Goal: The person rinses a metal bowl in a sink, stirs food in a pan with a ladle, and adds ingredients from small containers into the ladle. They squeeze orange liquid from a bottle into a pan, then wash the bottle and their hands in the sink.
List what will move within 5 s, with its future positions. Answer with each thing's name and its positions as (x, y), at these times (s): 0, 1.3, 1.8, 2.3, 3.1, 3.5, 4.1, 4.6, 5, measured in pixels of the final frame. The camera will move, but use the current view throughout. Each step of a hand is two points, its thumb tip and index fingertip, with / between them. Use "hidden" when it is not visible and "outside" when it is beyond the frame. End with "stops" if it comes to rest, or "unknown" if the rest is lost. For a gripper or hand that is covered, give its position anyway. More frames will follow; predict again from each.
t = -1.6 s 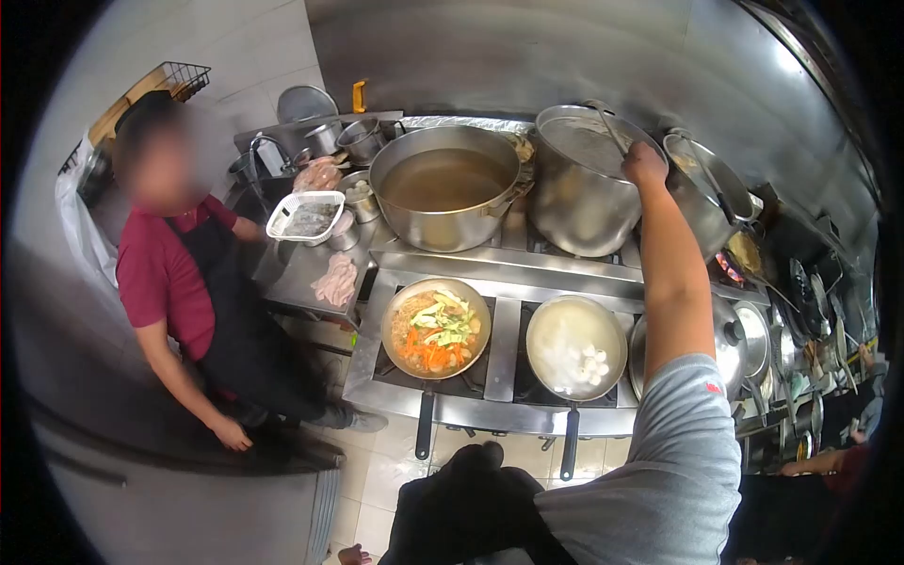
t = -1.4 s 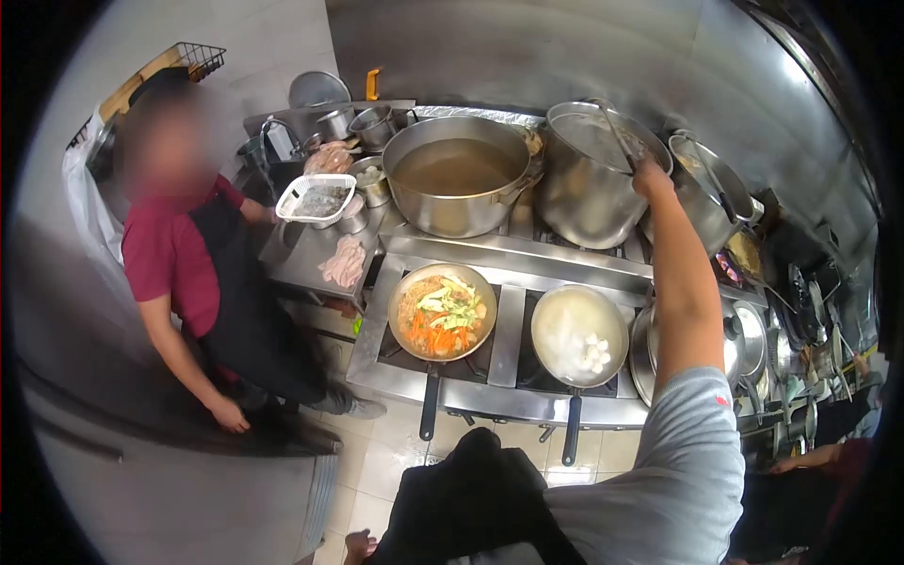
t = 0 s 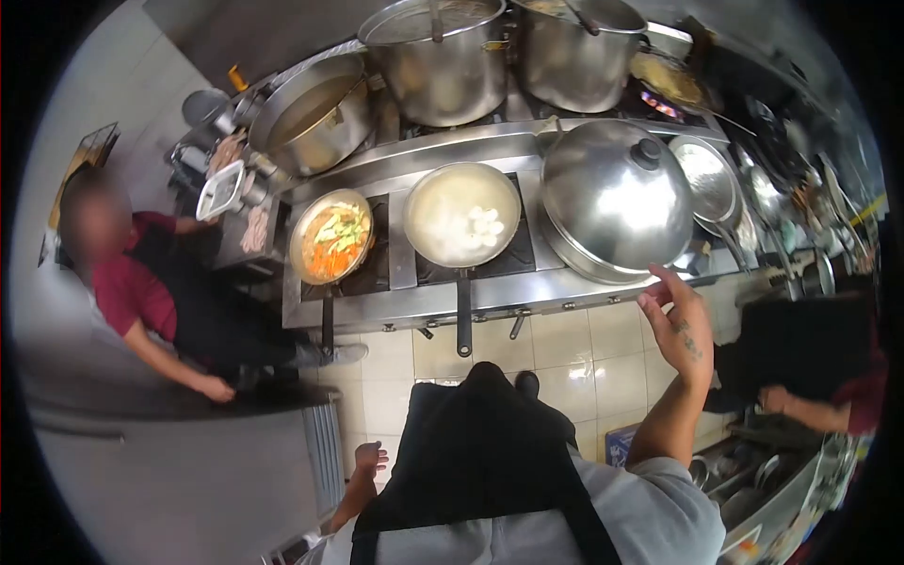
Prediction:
long steel ladle with dark grip: (573, 11) (573, 11) outside (568, 45) (570, 192) (511, 261) (519, 225) (495, 144) (395, 159)
left hand: (377, 438)/(381, 441) (435, 458)/(435, 459) (434, 491)/(440, 494) unknown
right hand: (638, 299)/(648, 269) (569, 276)/(559, 262) (574, 16)/(578, 11) unknown

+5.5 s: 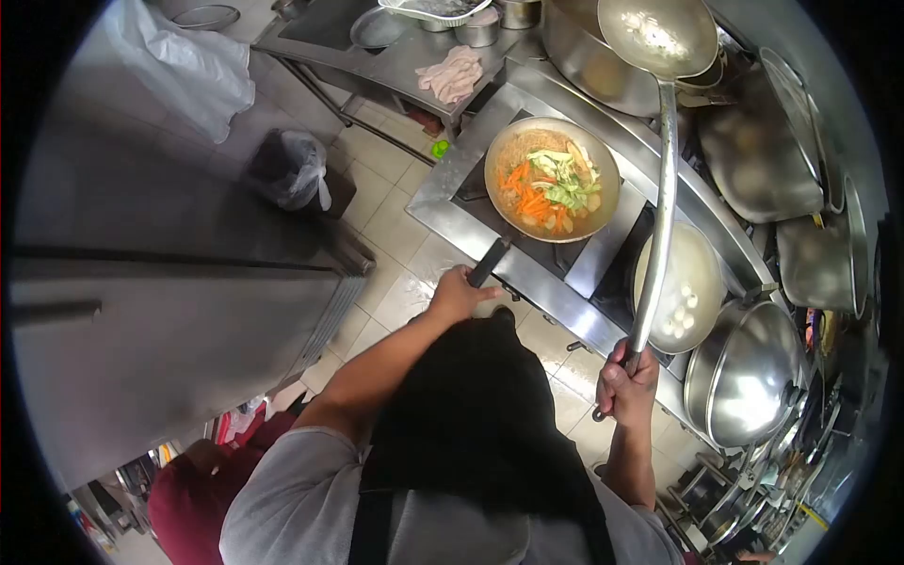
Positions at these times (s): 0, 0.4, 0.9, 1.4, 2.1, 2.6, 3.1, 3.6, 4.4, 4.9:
long steel ladle with dark grip: (665, 198) (595, 134) (410, 80) (358, 35) outside outside (403, 20) (392, 31) outside (795, 96)
left hand: (498, 286)/(477, 276) (450, 229)/(438, 230) (296, 19)/(296, 20) outside outside outside outside (390, 32)/(393, 31) (362, 35)/(364, 34) (309, 33)/(313, 30)
right hand: (604, 361)/(618, 354) (491, 304)/(512, 298) (377, 169)/(388, 169) (339, 46)/(341, 51) outside outside (370, 28)/(388, 21) (363, 49)/(374, 41) outside (791, 96)/(803, 115)

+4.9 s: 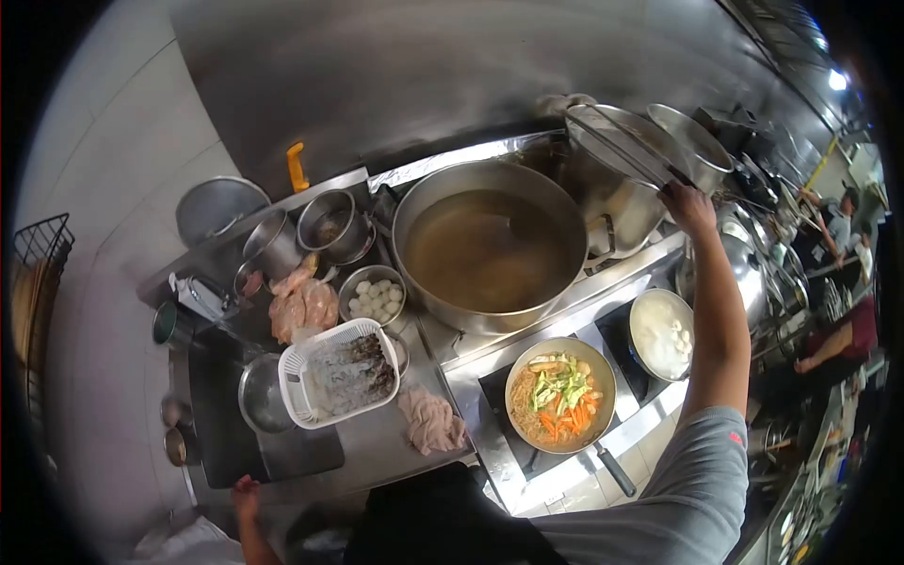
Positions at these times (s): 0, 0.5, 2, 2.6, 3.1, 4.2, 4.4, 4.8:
large steel mixing bowl: (268, 393) (268, 393) (241, 395) (221, 382) (329, 277) (376, 234) (378, 219) (407, 170)
left hand: (251, 477)/(249, 470) (254, 481)/(250, 475) (216, 411)/(214, 406) (175, 405)/(175, 390) (243, 272)/(246, 259) (324, 153)/(320, 156) (346, 130)/(341, 138) (446, 103)/(432, 105)
right hand: (662, 191)/(670, 188) (660, 185)/(664, 172) (261, 409)/(268, 397) (248, 420)/(263, 398) (387, 305)/(397, 293) (441, 258)/(436, 263) (434, 254)/(428, 259) (421, 235)/(416, 236)

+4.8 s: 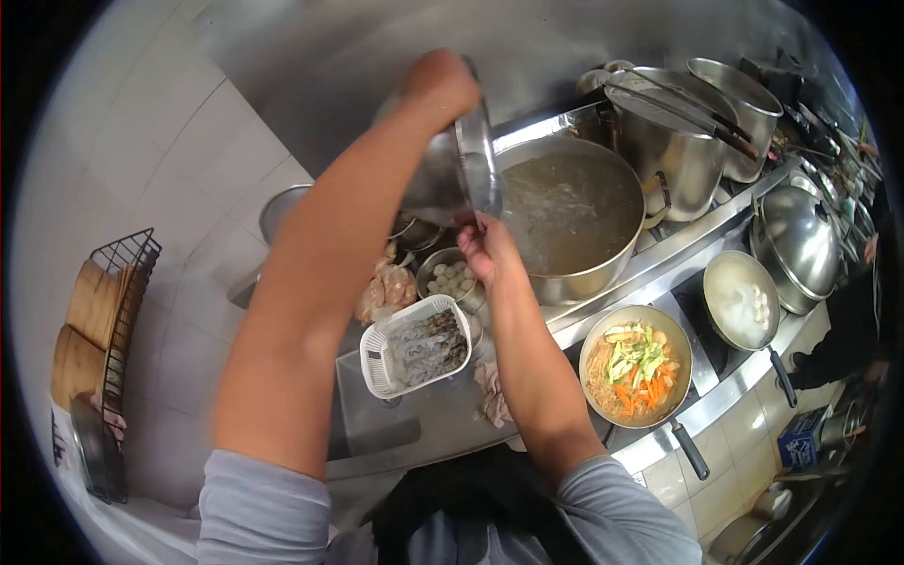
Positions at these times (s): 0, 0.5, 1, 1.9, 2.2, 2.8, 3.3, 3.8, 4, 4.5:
large steel mixing bowl: (449, 148) (428, 112) (492, 418) (513, 507) (512, 470) hidden hidden hidden hidden hidden
left hand: (462, 84)/(453, 89) (471, 109)/(465, 101) (268, 321)/(274, 328) (332, 375)/(324, 357) (367, 433)/(370, 412) (322, 405)/(313, 394) (314, 407)/(308, 398) (323, 411)/(304, 398) (292, 380)/(271, 375) (312, 393)/(277, 388)
right hand: (476, 206)/(471, 207) (478, 175)/(462, 171) (518, 431)/(564, 403) (509, 522)/(512, 517) (496, 479)/(499, 476) (475, 416)/(479, 415) (481, 398)/(485, 400) (494, 440)/(501, 441) (550, 514)/(557, 516) (626, 538)/(626, 540)

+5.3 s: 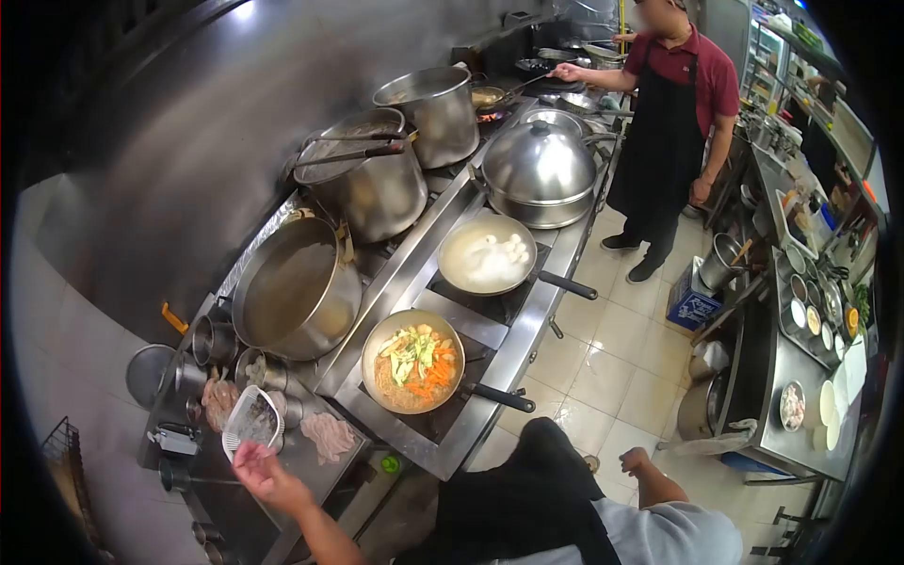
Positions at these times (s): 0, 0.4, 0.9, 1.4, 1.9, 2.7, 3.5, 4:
steel steamer pot with side handles: (537, 191) (537, 191) (537, 191) (537, 191) (541, 188) (549, 181) (588, 187) (561, 235)
domed steel lid with black knob: (538, 162) (538, 162) (538, 162) (538, 162) (540, 167) (550, 161) (594, 151) (568, 199)
left hand: (262, 444)/(248, 439) (544, 241)/(525, 226) (532, 157)/(528, 162) (464, 172)/(459, 178) (469, 170)/(461, 176) (478, 161)/(470, 167) (489, 148)/(484, 157) (419, 213)/(415, 223)
right hand: (619, 470)/(618, 463) (643, 406)/(645, 412) (683, 310)/(681, 311) (626, 172)/(627, 174) (593, 153)/(596, 154) (607, 146)/(605, 145) (664, 120)/(662, 125) (660, 141)/(662, 146)

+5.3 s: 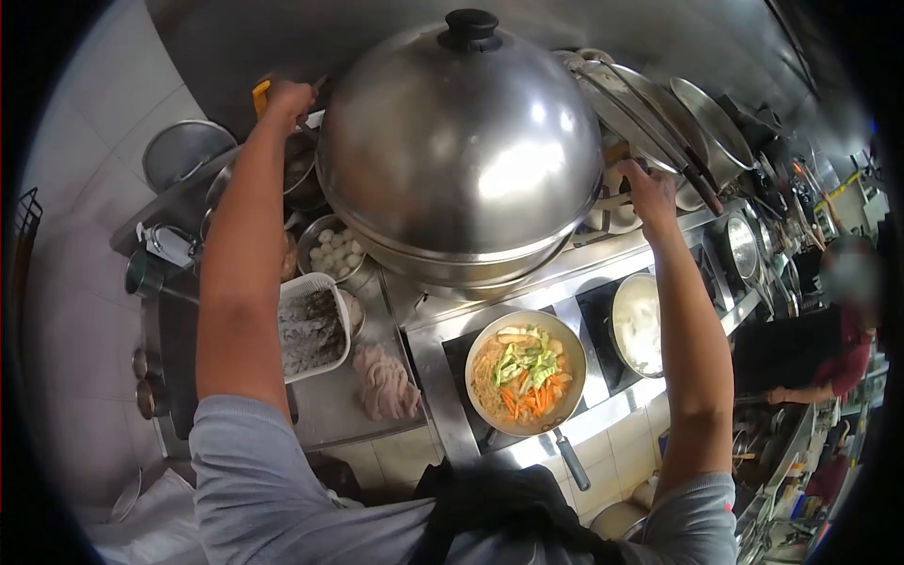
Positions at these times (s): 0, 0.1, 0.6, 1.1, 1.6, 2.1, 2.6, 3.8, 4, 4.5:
steel steamer pot with side handles: (459, 212) (465, 212) (484, 203) stops
domed steel lid with black knob: (459, 141) (465, 142) (507, 143) (512, 147) (510, 121) (522, 157) stops
black stove valve lever: hidden hidden hidden hidden hidden hidden (602, 448) (586, 419) (580, 429) hidden
left hand: (313, 88)/(313, 93) (323, 88)/(322, 94) (364, 29)/(348, 39) (513, 26)/(473, 12) outside (749, 145)/(710, 98) (620, 448)/(615, 446) (585, 412)/(587, 408) (593, 437)/(588, 438) (601, 464)/(595, 471)
right hand: (625, 161)/(626, 171) (627, 164)/(628, 176) (646, 179)/(661, 189) (696, 453)/(701, 447) (685, 494)/(685, 498) (628, 533)/(627, 534) (615, 549)/(610, 550) (614, 526)/(608, 528) (615, 531)/(611, 532) (610, 561)/(605, 564)

